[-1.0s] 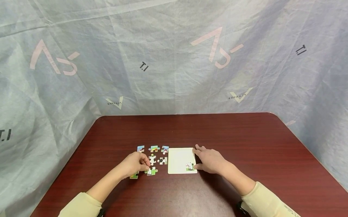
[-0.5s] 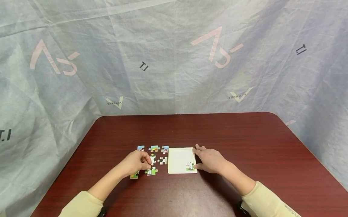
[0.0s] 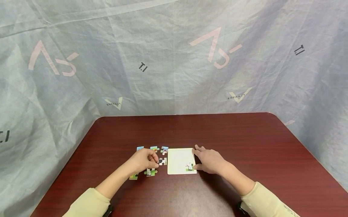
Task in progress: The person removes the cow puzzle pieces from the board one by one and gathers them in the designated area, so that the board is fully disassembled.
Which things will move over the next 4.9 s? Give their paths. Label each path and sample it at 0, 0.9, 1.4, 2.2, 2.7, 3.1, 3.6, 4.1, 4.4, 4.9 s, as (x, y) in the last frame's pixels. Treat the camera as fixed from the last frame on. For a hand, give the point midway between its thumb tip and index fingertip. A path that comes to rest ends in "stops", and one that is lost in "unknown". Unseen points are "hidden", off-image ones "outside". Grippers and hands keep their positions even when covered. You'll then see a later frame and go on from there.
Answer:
green and white cow puzzle corner piece: (189, 168) (189, 168) (189, 168) (190, 167) (190, 167) (190, 166) (188, 166) (182, 165) (176, 164) (168, 163)
left hand: (159, 165) (182, 162) (189, 165) (191, 167) (191, 167) (191, 165) (189, 164) (183, 162) (177, 159) (169, 159)

